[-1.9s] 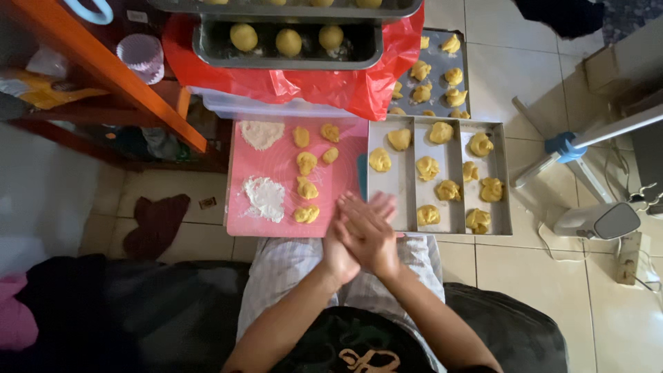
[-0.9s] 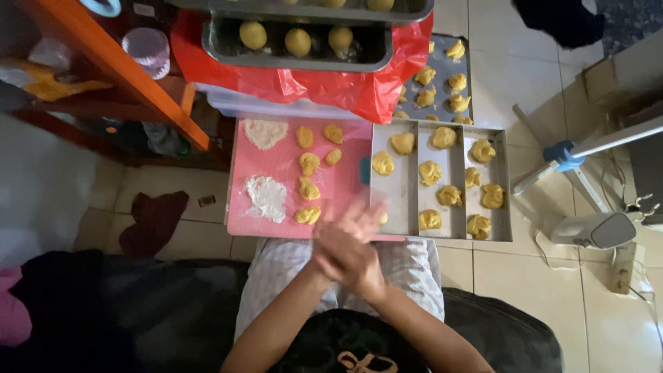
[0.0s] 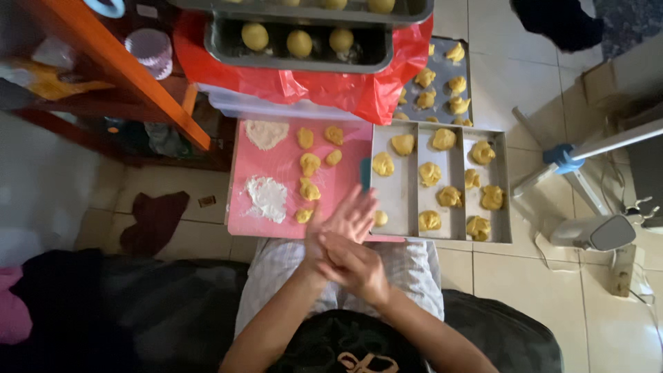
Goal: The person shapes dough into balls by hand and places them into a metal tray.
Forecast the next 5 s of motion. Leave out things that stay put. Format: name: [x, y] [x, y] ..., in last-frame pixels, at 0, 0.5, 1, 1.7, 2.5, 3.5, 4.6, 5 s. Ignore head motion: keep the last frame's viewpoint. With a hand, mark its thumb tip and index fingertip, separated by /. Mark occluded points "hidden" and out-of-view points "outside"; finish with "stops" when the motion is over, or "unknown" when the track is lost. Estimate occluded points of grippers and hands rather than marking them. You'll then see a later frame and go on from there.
yellow dough ball: hidden hidden [338, 237] [338, 237] [339, 238] hidden [336, 245] [347, 226]
left hand: [320, 199]/[364, 187] [321, 202]/[360, 189] [314, 208]/[343, 189] [327, 216]/[350, 196] [317, 200]/[356, 186] [313, 202]/[352, 187] [313, 198]/[353, 184] [322, 200]/[365, 187]
right hand: [315, 252]/[321, 237] [318, 232]/[322, 214] [330, 251]/[335, 243] [316, 250]/[322, 230] [320, 258]/[325, 245] [329, 231]/[333, 215] [316, 247]/[325, 238] [321, 237]/[330, 221]

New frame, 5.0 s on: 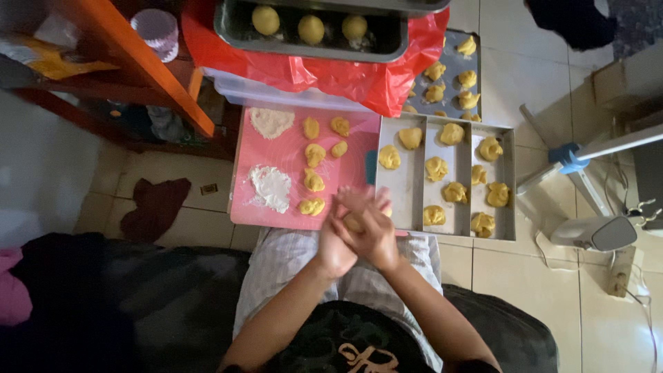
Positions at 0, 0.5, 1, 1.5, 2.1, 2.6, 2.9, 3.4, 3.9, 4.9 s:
yellow dough ball: [353, 222] [340, 230] [344, 248] [355, 241] [349, 251] [355, 245] stops
left hand: [329, 195]/[372, 183] [313, 182]/[359, 172] [306, 224]/[358, 190] [344, 235]/[362, 225] [341, 238]/[362, 237] [345, 241]/[363, 222] [336, 234]/[363, 240] [340, 238]/[352, 219] [340, 230]/[359, 234] [341, 230]/[357, 223]
right hand: [326, 232]/[336, 216] [324, 260]/[345, 223] [340, 262]/[344, 233] [346, 259]/[361, 220] [356, 252]/[350, 247] [354, 248]/[357, 228] [359, 247]/[356, 229] [343, 253]/[355, 221] [351, 243]/[349, 239] [368, 240]/[358, 230]

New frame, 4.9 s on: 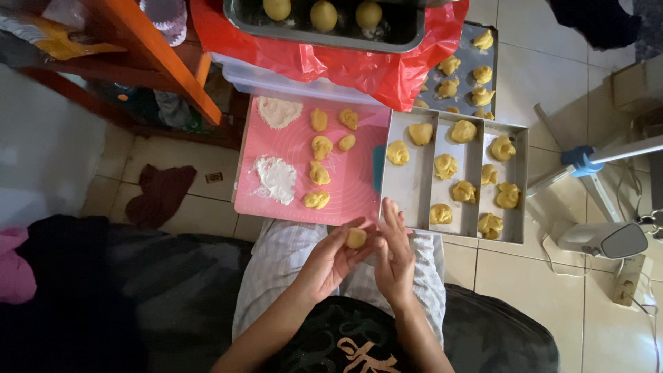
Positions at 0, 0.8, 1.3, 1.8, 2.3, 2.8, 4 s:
yellow dough ball: [355, 238] [348, 235] [352, 232] [344, 231] [346, 234] [347, 228] [346, 227]
left hand: [347, 222]/[364, 216] [341, 222]/[356, 211] [340, 230]/[353, 215] [333, 222]/[352, 216] [340, 232]/[354, 221] [338, 218]/[353, 208] [338, 225]/[349, 210]
right hand: [374, 234]/[365, 223] [368, 238]/[369, 220] [354, 236]/[355, 233] [360, 239]/[366, 223] [351, 240]/[355, 236] [366, 239]/[370, 226] [343, 236]/[354, 229]

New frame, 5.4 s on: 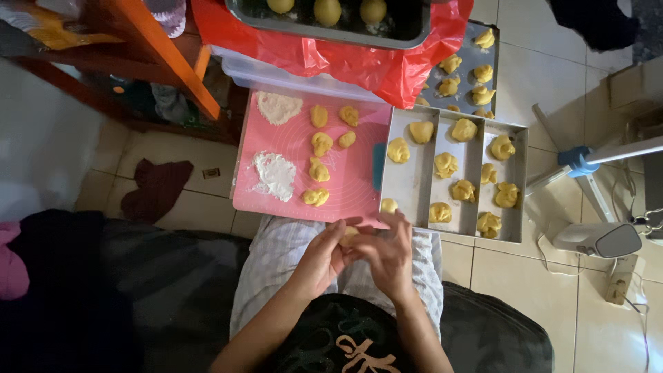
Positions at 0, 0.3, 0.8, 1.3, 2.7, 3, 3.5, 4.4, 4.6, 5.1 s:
left hand: [341, 220]/[359, 216] [341, 219]/[354, 201] [344, 216]/[365, 220] [344, 223]/[352, 204] [345, 218]/[364, 217] [343, 216]/[358, 207] [338, 217]/[357, 207] [338, 219]/[354, 210] [340, 213]/[366, 217] [338, 218]/[351, 210]
right hand: [355, 247]/[352, 233] [342, 244]/[356, 207] [354, 234]/[352, 231] [355, 234]/[359, 209] [357, 231]/[355, 228] [368, 226]/[370, 216] [356, 236]/[361, 232] [353, 234]/[359, 230] [352, 241]/[356, 237] [343, 236]/[353, 228]

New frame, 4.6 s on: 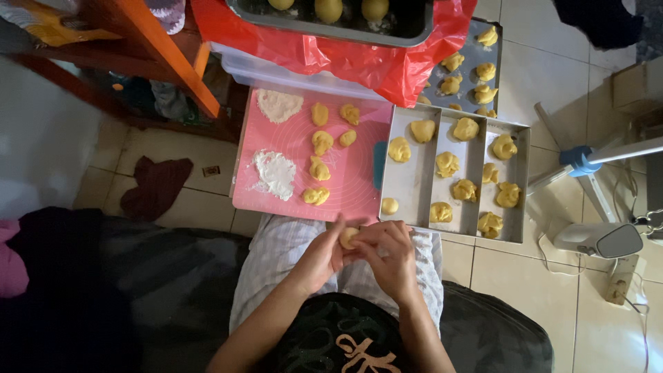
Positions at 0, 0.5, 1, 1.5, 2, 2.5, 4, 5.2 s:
yellow dough ball: [349, 237] [348, 228] [344, 229] [345, 220] [302, 183] [275, 190] [367, 161] hidden
left hand: [341, 213]/[366, 217] [338, 218]/[351, 210] [333, 218]/[345, 208] [325, 207]/[358, 207] [340, 225]/[351, 239] [329, 222]/[339, 240] [344, 213]/[352, 238] [346, 211]/[353, 239]
right hand: [352, 242]/[356, 237] [344, 236]/[354, 229] [365, 242]/[357, 226] [341, 231]/[351, 208] [303, 192]/[308, 175] [279, 197]/[276, 192] [366, 168]/[369, 156] [395, 160]/[398, 142]

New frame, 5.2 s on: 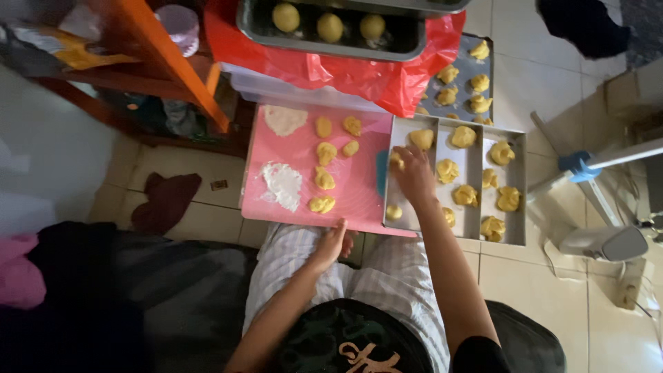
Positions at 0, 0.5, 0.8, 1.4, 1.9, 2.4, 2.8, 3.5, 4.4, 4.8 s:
yellow dough piece: [397, 160] [376, 189] [367, 228] hidden hidden hidden hidden hidden [374, 232] [369, 238]
left hand: [347, 217]/[355, 245] [347, 187]/[364, 180] [358, 188]/[381, 199] [346, 203]/[368, 189] [353, 194]/[387, 189] [341, 194]/[374, 192] [332, 198]/[377, 187] [332, 194]/[373, 187] [264, 220]/[268, 222] [268, 195]/[272, 193]
right hand: [394, 166]/[396, 148] [383, 198]/[378, 175] [402, 225]/[411, 188] [333, 247]/[334, 239] [352, 216]/[353, 207] [343, 228]/[350, 222] [333, 240]/[333, 228] [346, 242]/[346, 233] [385, 214]/[370, 217] [380, 217]/[363, 219]

